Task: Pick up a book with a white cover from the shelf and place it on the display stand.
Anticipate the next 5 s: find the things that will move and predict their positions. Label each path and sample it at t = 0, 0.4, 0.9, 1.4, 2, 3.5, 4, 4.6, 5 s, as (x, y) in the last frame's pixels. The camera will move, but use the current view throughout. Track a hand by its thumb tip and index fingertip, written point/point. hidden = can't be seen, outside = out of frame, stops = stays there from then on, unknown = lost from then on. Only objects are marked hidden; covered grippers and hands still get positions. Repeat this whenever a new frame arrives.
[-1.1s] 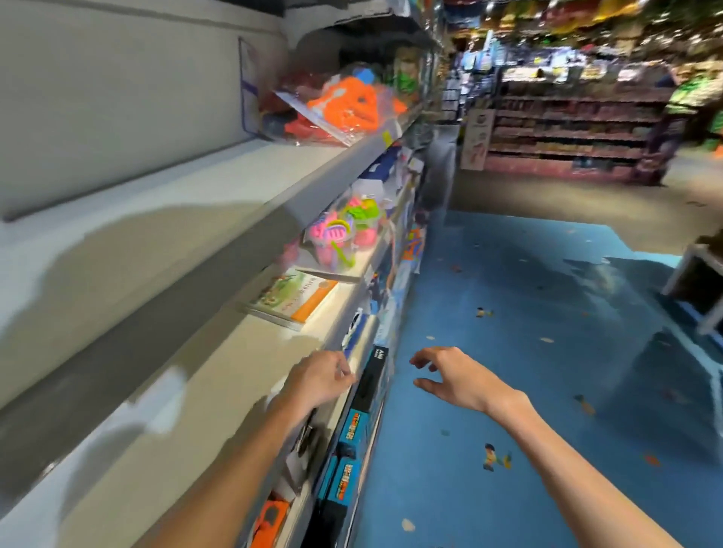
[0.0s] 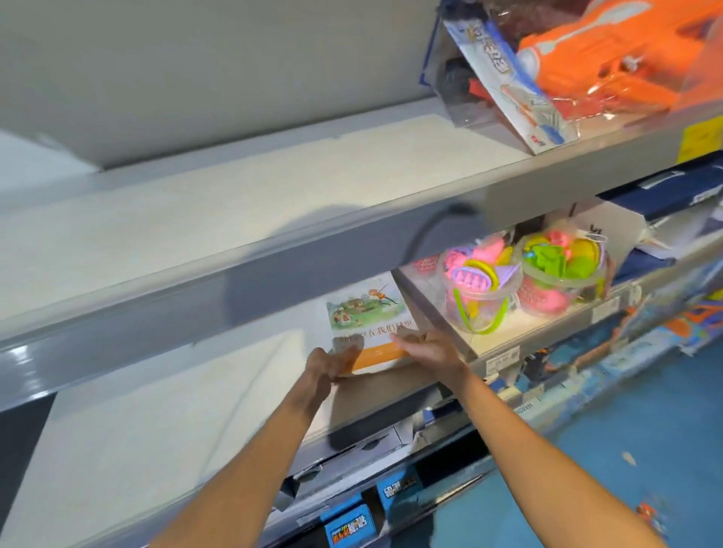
white book with orange band: (368, 322) (350, 348) outside outside outside outside outside outside outside
blue "300" composition book: hidden hidden (82, 490) outside outside outside outside outside outside
left hand: (357, 354)/(351, 370) (333, 370)/(334, 368) (66, 515)/(119, 503) outside outside outside outside outside outside
right hand: (386, 342)/(396, 342) (378, 356)/(373, 355) (158, 472)/(205, 457) outside outside outside outside (21, 173)/(28, 172) (60, 188)/(72, 186)

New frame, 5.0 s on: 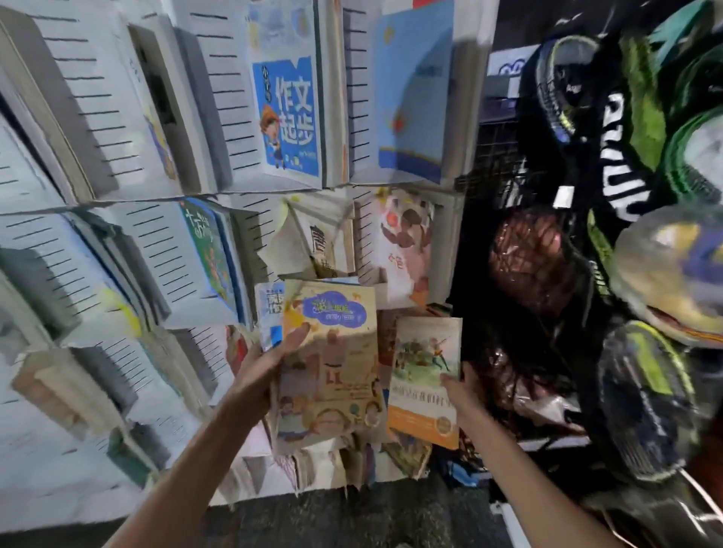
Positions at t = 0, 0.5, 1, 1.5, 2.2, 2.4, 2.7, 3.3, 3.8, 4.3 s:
white book with orange band: (425, 381) (408, 345) (414, 349) (390, 327) stops
yellow cartoon book: (329, 364) (330, 350) (343, 342) (364, 333) (406, 272) (405, 250) stops
blue "300" composition book: (271, 322) (282, 309) (298, 299) (320, 290) (295, 304) (302, 309) (309, 305) (367, 204) (406, 95) (418, 97)
left hand: (309, 330)/(298, 317) (310, 319)/(315, 322) (323, 312)/(330, 307) (349, 297)/(351, 299) (253, 256)/(282, 284) (264, 265)/(294, 283) (269, 263)/(297, 275) (323, 127)/(352, 165) (393, 135)/(395, 88) (411, 175)/(417, 123)
right hand: (445, 376)/(455, 363) (427, 350)/(435, 354) (424, 340)/(422, 361) (386, 326)/(394, 313) (430, 254)/(438, 244) (425, 253)/(432, 240) (417, 263)/(444, 247) (406, 188)/(407, 172) (424, 69)/(439, 69) (442, 117)/(472, 85)

